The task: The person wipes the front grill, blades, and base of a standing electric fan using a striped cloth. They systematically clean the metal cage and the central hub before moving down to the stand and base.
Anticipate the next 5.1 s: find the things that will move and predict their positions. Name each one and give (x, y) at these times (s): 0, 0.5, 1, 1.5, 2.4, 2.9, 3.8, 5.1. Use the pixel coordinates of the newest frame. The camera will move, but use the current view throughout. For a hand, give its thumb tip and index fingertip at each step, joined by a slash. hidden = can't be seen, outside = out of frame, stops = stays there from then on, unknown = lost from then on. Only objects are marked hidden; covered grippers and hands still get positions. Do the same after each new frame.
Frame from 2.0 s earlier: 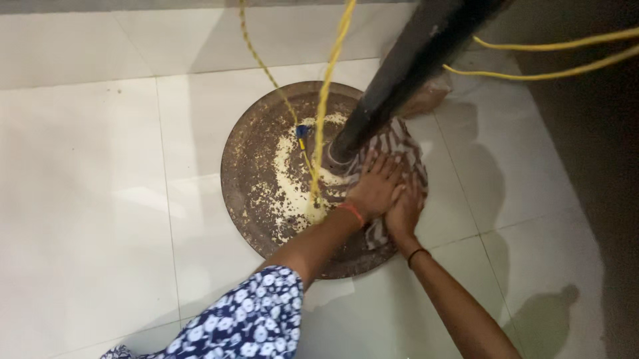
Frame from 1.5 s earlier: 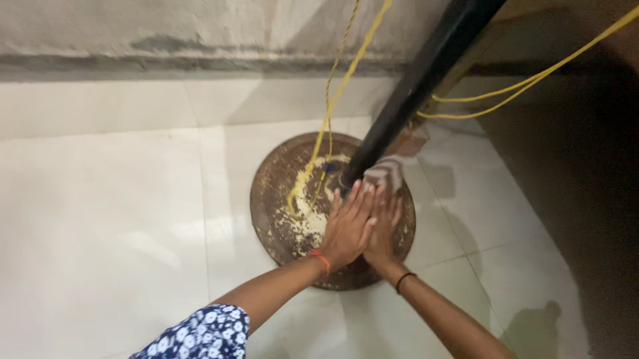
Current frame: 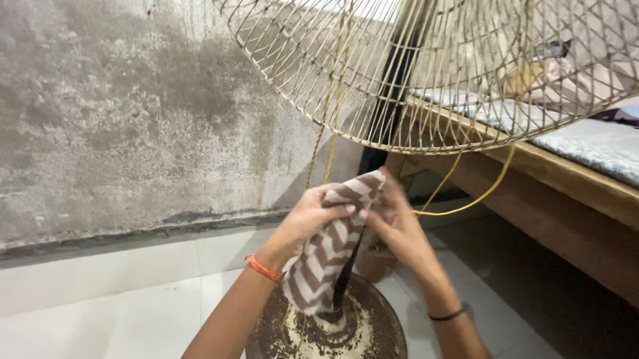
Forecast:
brown and white striped cloth: (329, 239) (342, 246) (321, 224) (363, 231) (369, 152) (370, 202) (374, 194) (351, 208)
left hand: (352, 211)/(358, 195) (354, 188)/(362, 175) (336, 184)/(330, 157) (333, 196)/(335, 194) (371, 174)/(360, 148) (372, 234)/(371, 206) (350, 168)/(336, 151) (351, 198)/(334, 185)
right hand: (361, 216)/(377, 172) (369, 202)/(370, 191) (333, 252)/(334, 230) (386, 221)/(376, 222) (378, 169)/(392, 150) (366, 205)/(384, 178) (408, 163)/(410, 155) (374, 222)/(371, 215)

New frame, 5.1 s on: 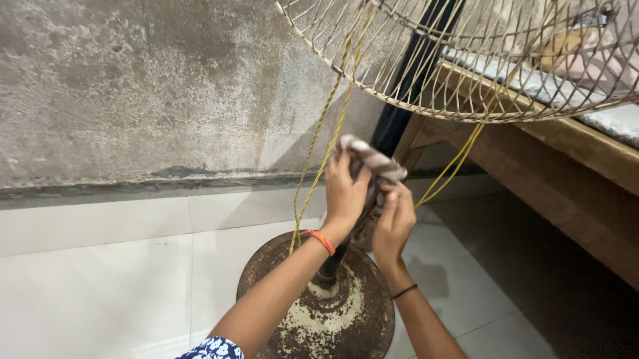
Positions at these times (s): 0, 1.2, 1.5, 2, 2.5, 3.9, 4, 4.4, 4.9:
brown and white striped cloth: (367, 177) (369, 189) (413, 89) (369, 187) (382, 135) (379, 148) (372, 171) (356, 205) (419, 57)
left hand: (368, 167)/(350, 150) (364, 186)/(373, 177) (399, 98)/(402, 85) (358, 204)/(351, 177) (364, 128)/(371, 122) (373, 175)/(357, 152) (363, 192)/(353, 177) (342, 221)/(333, 201) (403, 132)/(384, 93)
right hand: (391, 196)/(389, 187) (352, 205)/(390, 187) (397, 111)/(423, 86) (339, 211)/(378, 192) (379, 161)/(384, 134) (367, 156)/(408, 132) (358, 180)/(397, 161) (338, 211)/(370, 192) (400, 85)/(405, 53)

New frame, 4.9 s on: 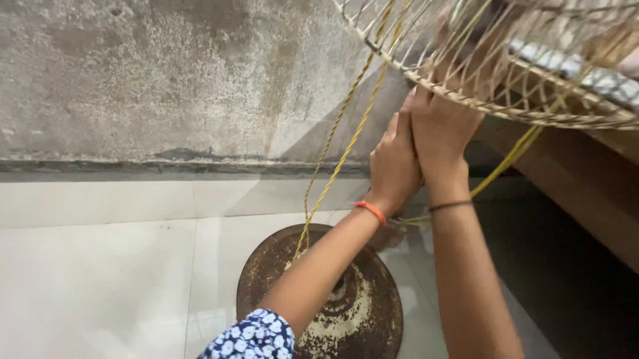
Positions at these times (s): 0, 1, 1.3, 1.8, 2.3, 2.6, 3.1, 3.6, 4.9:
brown and white striped cloth: (454, 55) (418, 128) (396, 168) (447, 44) (416, 97) (391, 166) (423, 138) (338, 256) (329, 309)
left hand: (427, 139)/(409, 95) (426, 180)/(400, 136) (390, 221)/(368, 184) (429, 115)/(420, 72) (431, 134)/(399, 93) (391, 207)/(367, 169) (397, 162)/(399, 132) (329, 249)/(333, 238) (334, 318)/(325, 289)
right hand: (428, 86)/(437, 49) (417, 112)/(472, 93) (377, 172)/(434, 156) (419, 60)/(462, 8) (412, 85)/(478, 46) (376, 167)/(430, 143) (415, 148)/(446, 122) (331, 258)/(361, 245) (334, 315)/(358, 302)

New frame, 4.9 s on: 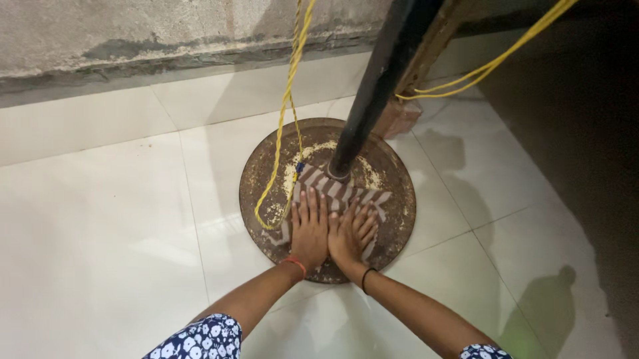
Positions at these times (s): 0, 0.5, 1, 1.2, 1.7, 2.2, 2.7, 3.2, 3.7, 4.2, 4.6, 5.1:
brown and white striped cloth: (327, 211) (331, 196) (317, 238) (298, 230) (273, 205) (334, 276) (343, 239) (365, 212) (321, 240) (282, 196) (279, 169) (281, 223)
left hand: (332, 219)/(320, 193) (343, 206)/(312, 178) (317, 241)/(310, 214) (299, 214)/(294, 194) (275, 183)/(268, 163) (332, 270)/(332, 245) (351, 229)/(353, 207) (376, 211)/(375, 186) (322, 230)/(305, 208) (279, 175)/(267, 158) (274, 153)/(265, 141) (281, 205)/(264, 187)
right hand: (333, 216)/(358, 201) (345, 200)/(357, 178) (330, 264)/(327, 237) (301, 237)/(303, 207) (276, 205)/(277, 174) (342, 276)/(339, 248) (357, 220)/(360, 200) (381, 195)/(386, 179) (329, 252)/(328, 222) (287, 190)/(285, 164) (279, 159)/(289, 140) (281, 211)/(280, 187)

